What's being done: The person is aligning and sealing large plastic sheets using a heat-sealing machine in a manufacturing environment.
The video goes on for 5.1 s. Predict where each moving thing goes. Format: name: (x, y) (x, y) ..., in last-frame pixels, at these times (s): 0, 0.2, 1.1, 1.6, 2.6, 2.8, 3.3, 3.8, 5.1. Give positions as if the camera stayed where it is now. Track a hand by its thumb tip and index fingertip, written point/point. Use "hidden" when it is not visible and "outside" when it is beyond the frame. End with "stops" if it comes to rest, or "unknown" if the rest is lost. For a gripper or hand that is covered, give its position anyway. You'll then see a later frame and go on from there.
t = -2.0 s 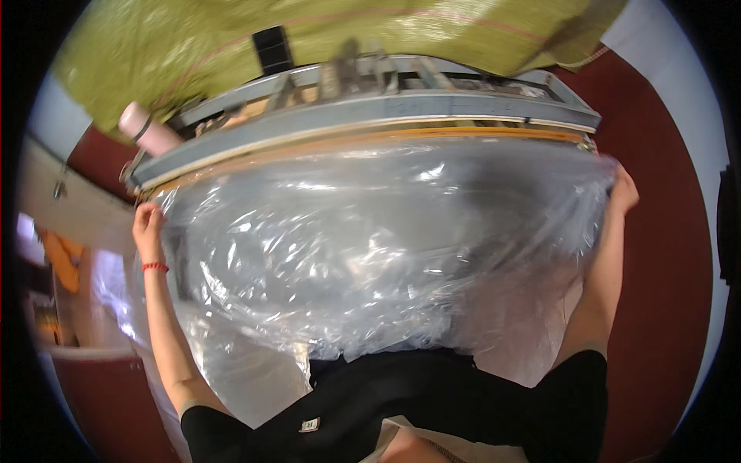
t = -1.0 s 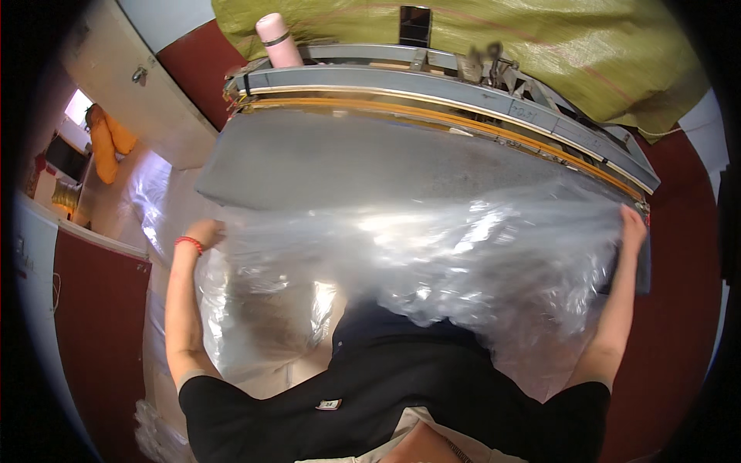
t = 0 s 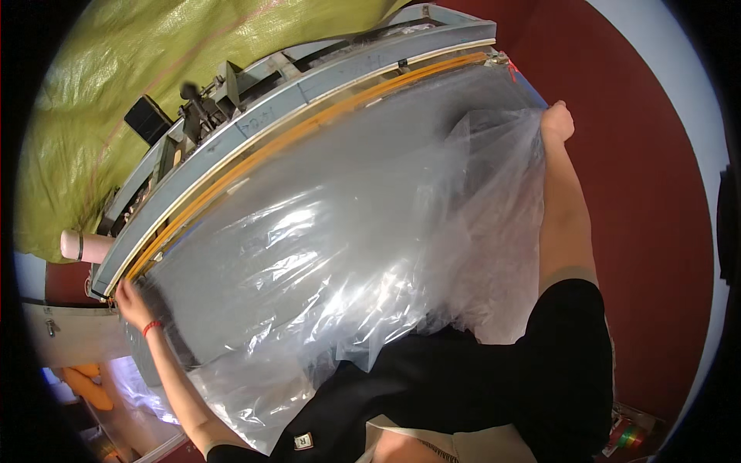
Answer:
large clear plastic sheet: (365, 255) (391, 251) (364, 272) (357, 269) (348, 265) (356, 240) (330, 230) (320, 246) (280, 296)
left hand: (125, 281)/(122, 279) (378, 302)/(359, 231) (290, 294)/(295, 286) (257, 300)/(249, 290) (226, 226)/(227, 230) (171, 237)/(177, 238) (149, 244)/(155, 247) (153, 253)/(164, 263) (204, 276)/(186, 269)
right hand: (556, 110)/(559, 111) (559, 111)/(561, 113) (555, 107)/(561, 111) (555, 107)/(560, 111) (581, 99)/(577, 102) (522, 69)/(520, 72) (464, 64)/(469, 65) (466, 67)/(472, 67) (284, 134)/(278, 136)

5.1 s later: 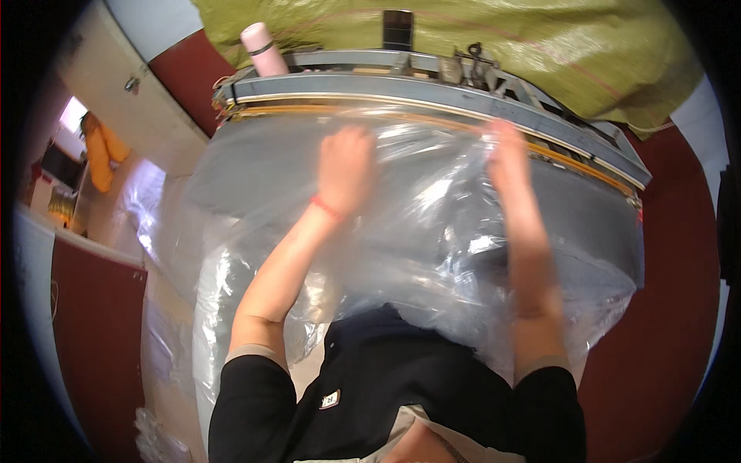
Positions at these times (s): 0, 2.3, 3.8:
large clear plastic sheet: (405, 231) (417, 289) (411, 251)
left hand: (363, 166)/(361, 149) (306, 295)/(308, 282) (323, 153)/(318, 146)
right hand: (495, 132)/(488, 129) (641, 238)/(642, 245) (661, 261)/(654, 261)

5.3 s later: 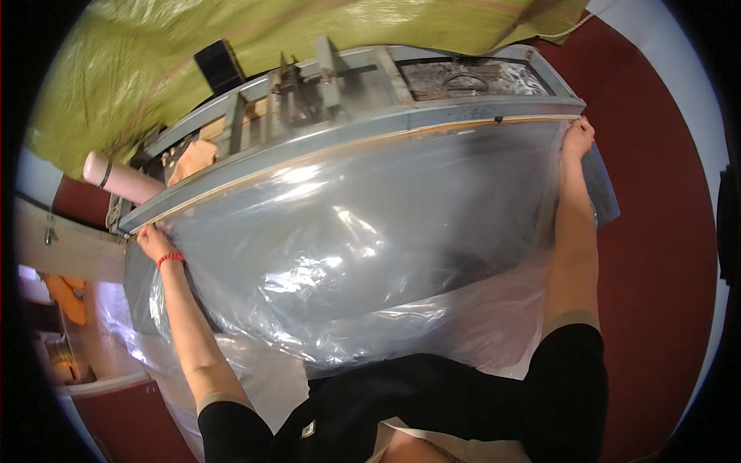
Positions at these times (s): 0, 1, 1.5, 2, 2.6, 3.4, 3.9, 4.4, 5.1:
large clear plastic sheet: (370, 243) (352, 279) (390, 264) (379, 272) (402, 296) (391, 263) (373, 246) (378, 263) (353, 345)
left hand: (150, 221)/(150, 222) (192, 312)/(182, 298) (243, 309)/(227, 296) (218, 214)/(227, 220) (279, 221)/(270, 215) (195, 199)/(196, 203) (183, 198)/(183, 203) (202, 210)/(194, 211) (269, 301)/(275, 297)
right hand: (580, 120)/(580, 121) (502, 163)/(508, 165) (575, 183)/(580, 191) (573, 185)/(579, 191) (600, 257)/(599, 262) (554, 133)/(554, 139) (543, 113)/(545, 118) (555, 145)/(557, 143) (341, 230)/(329, 208)

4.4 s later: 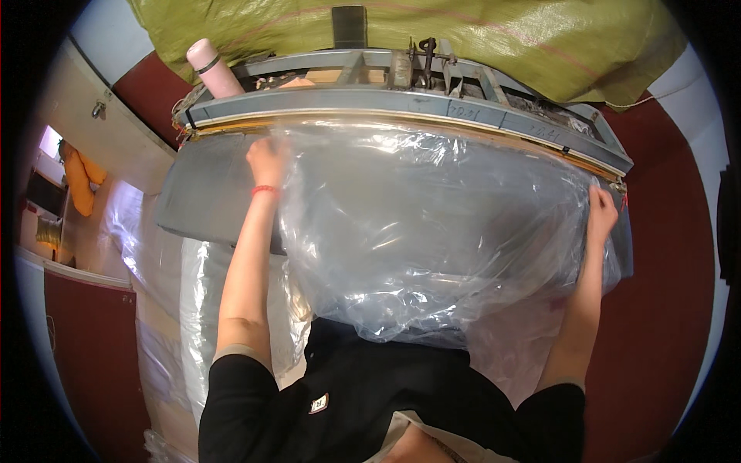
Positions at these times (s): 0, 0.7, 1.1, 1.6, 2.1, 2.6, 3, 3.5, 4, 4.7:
large clear plastic sheet: (428, 237) (407, 280) (388, 301) (448, 284) (367, 242) (424, 241) (441, 264) (469, 273) (459, 277) (372, 286)
left hand: (277, 139)/(267, 138) (351, 211)/(355, 211) (364, 233)/(355, 214) (259, 308)/(257, 304) (210, 185)/(202, 178) (161, 163)/(157, 162) (489, 325)/(513, 282) (479, 301)/(483, 281) (469, 321)/(467, 319) (131, 240)/(132, 238)
right hand: (595, 189)/(596, 189) (439, 172)/(432, 154) (379, 197)/(375, 195) (620, 148)/(614, 140) (623, 221)/(625, 224) (621, 227)/(623, 232) stops

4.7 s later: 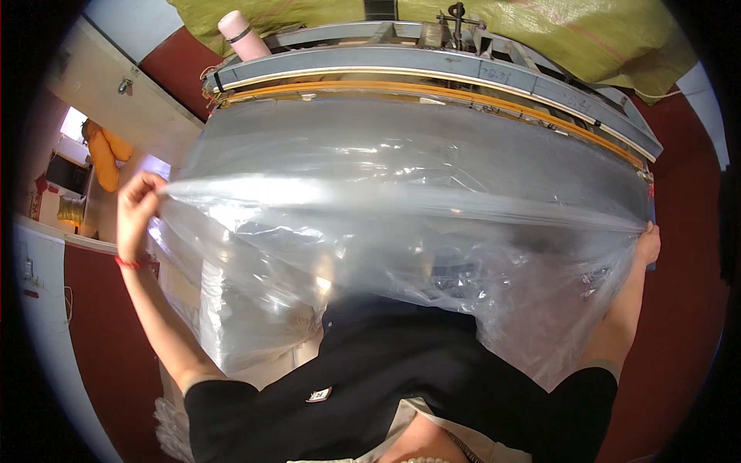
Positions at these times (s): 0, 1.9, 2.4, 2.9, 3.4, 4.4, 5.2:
large clear plastic sheet: (399, 243) (426, 231) (428, 237) (428, 240) (437, 235) (458, 188) (396, 190)
left hand: (159, 190)/(161, 189) (316, 140)/(316, 139) (332, 150)/(325, 145) (335, 150)/(332, 148) (330, 139)/(331, 139) (274, 89)/(273, 96) (241, 119)/(234, 117)
right hand: (652, 221)/(652, 229) (664, 238)/(657, 236) (665, 244)/(658, 241) (667, 246)/(661, 243) (677, 247)/(671, 244) (631, 159)/(633, 163) (431, 110)/(436, 108)

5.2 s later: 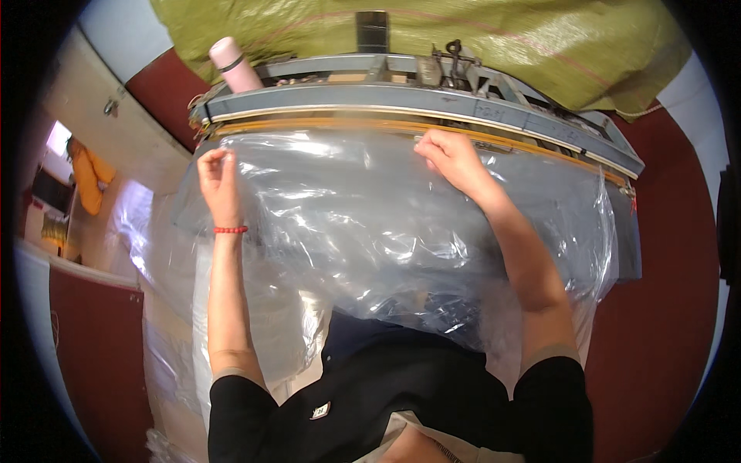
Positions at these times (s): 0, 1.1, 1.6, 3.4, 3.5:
large clear plastic sheet: (394, 231) (423, 266) (425, 262) (448, 220) (449, 221)
left hand: (232, 157)/(225, 156) (287, 258)/(292, 235) (297, 197)/(301, 205) (253, 127)/(256, 128) (253, 127)/(256, 128)
right hand: (426, 150)/(430, 147) (619, 229)/(622, 236) (620, 230)/(622, 237) (606, 175)/(609, 177) (607, 176)/(611, 178)

